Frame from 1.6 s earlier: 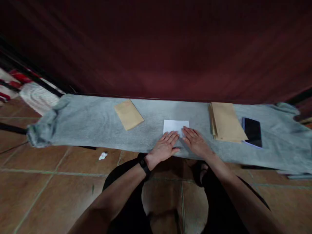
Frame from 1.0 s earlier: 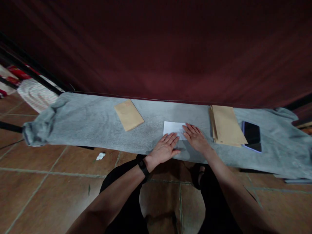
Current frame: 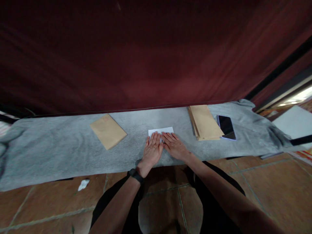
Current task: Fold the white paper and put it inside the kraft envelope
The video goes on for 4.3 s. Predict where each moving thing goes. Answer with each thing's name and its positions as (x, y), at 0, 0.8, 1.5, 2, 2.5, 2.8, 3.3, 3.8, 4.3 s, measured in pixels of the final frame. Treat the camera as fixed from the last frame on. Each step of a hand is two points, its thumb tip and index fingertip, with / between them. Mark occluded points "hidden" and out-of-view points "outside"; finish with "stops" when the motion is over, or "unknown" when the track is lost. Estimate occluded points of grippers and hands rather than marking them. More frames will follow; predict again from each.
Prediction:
folded white paper: (161, 135) (161, 136) (163, 125) (164, 132) (163, 129) (163, 133) (162, 135) (162, 135) (160, 135)
left hand: (161, 144)/(160, 135) (156, 147)/(159, 141) (154, 133)/(150, 128) (155, 137)/(154, 134) (156, 136)/(152, 130) (153, 138)/(152, 127) (152, 139)/(150, 128) (151, 139)/(152, 133) (151, 138)/(152, 133)
right hand: (164, 145)/(161, 137) (165, 147)/(164, 137) (169, 127)/(164, 132) (174, 128)/(176, 130) (173, 131)/(175, 132) (176, 132)/(174, 127) (163, 138)/(162, 131) (164, 138)/(163, 130) (164, 137)/(165, 129)

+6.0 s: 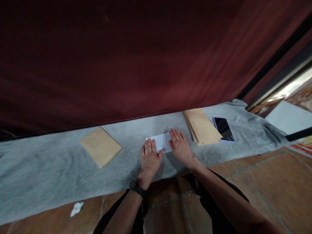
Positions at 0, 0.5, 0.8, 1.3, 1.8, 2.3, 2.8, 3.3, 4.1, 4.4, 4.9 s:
folded white paper: (160, 143) (159, 144) (159, 145) (159, 145) (159, 146) (160, 145) (159, 144) (161, 144) (169, 132) (163, 139) (159, 142)
left hand: (161, 151)/(153, 141) (158, 152)/(152, 142) (151, 154)/(148, 143) (168, 163)/(162, 149) (170, 165)/(164, 150) (168, 164)/(160, 150) (163, 149)/(161, 140) (152, 146)/(148, 139) (148, 137)/(149, 134) (154, 144)/(145, 134) (148, 143)/(140, 129)
right hand: (170, 143)/(168, 133) (164, 150)/(162, 140) (168, 147)/(167, 138) (171, 146)/(168, 138) (168, 148)/(167, 138) (166, 152)/(164, 142) (167, 150)/(163, 142) (166, 151)/(165, 141) (169, 136)/(164, 134) (167, 138)/(165, 139) (173, 142)/(172, 142)

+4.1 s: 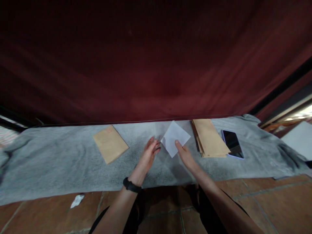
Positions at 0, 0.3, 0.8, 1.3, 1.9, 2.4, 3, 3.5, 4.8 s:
folded white paper: (175, 138) (169, 145) (165, 148) stops
left hand: (155, 141)/(156, 138) (160, 148)/(152, 138) (154, 146)/(148, 132) (154, 148)/(152, 135) (152, 148)/(154, 136) (176, 164)/(172, 149) (167, 158)/(161, 148) (173, 159)/(172, 148) (165, 155)/(160, 146)
right hand: (176, 143)/(170, 141) (173, 145)/(171, 145) (178, 149)/(177, 149) (179, 150)/(179, 144) (170, 156)/(169, 146) (172, 156)/(169, 147) (176, 156)/(173, 146) (177, 156)/(172, 146) (170, 155)/(167, 147)

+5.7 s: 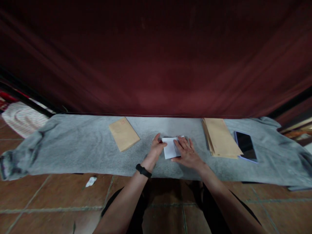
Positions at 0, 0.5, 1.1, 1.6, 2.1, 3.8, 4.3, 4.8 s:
folded white paper: (174, 147) (191, 140) (194, 145) (197, 141) (197, 141) (197, 141) (191, 144) (195, 138)
kraft envelope: (124, 134) (131, 133) (139, 131) (162, 137) (160, 143) (166, 149) (159, 145) (158, 146)
right hand: (173, 159)/(174, 141) (193, 138)/(192, 136) (186, 140)/(190, 129) (178, 144)/(175, 141) (182, 146)/(177, 143) (191, 147)/(183, 145) (193, 141)/(197, 133) (204, 135)/(204, 138)

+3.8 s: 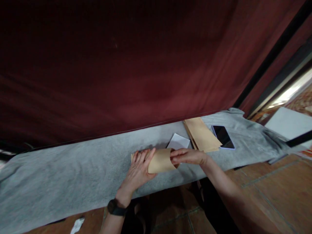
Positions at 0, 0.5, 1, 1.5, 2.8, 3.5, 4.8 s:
folded white paper: (178, 145) (178, 148) (179, 142) (173, 143) (173, 148) (172, 143) (172, 154)
kraft envelope: (154, 161) (147, 158) (147, 159) (144, 157) (151, 156) (154, 156) (157, 144)
left hand: (154, 171)/(154, 149) (146, 168)/(146, 147) (147, 172)/(145, 148) (147, 167)/(143, 145) (153, 167)/(151, 144) (158, 168)/(156, 145) (166, 157)/(164, 156)
right hand: (173, 153)/(167, 153) (178, 145)/(181, 137) (186, 137)/(187, 139) (182, 138)/(184, 140) (172, 145)/(173, 146) (169, 147)/(169, 149) (172, 149)/(171, 145)

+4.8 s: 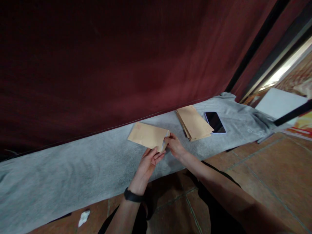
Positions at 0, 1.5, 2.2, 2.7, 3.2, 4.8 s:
left hand: (158, 149)/(157, 147) (149, 140)/(149, 133) (157, 142)/(157, 134) (157, 161)/(157, 153) (153, 156)/(156, 152) (150, 156)/(141, 148)
right hand: (164, 139)/(163, 136) (158, 154)/(154, 146) (161, 155)/(155, 147) (166, 155)/(159, 151) (161, 161)/(155, 154) (158, 160)/(159, 155)

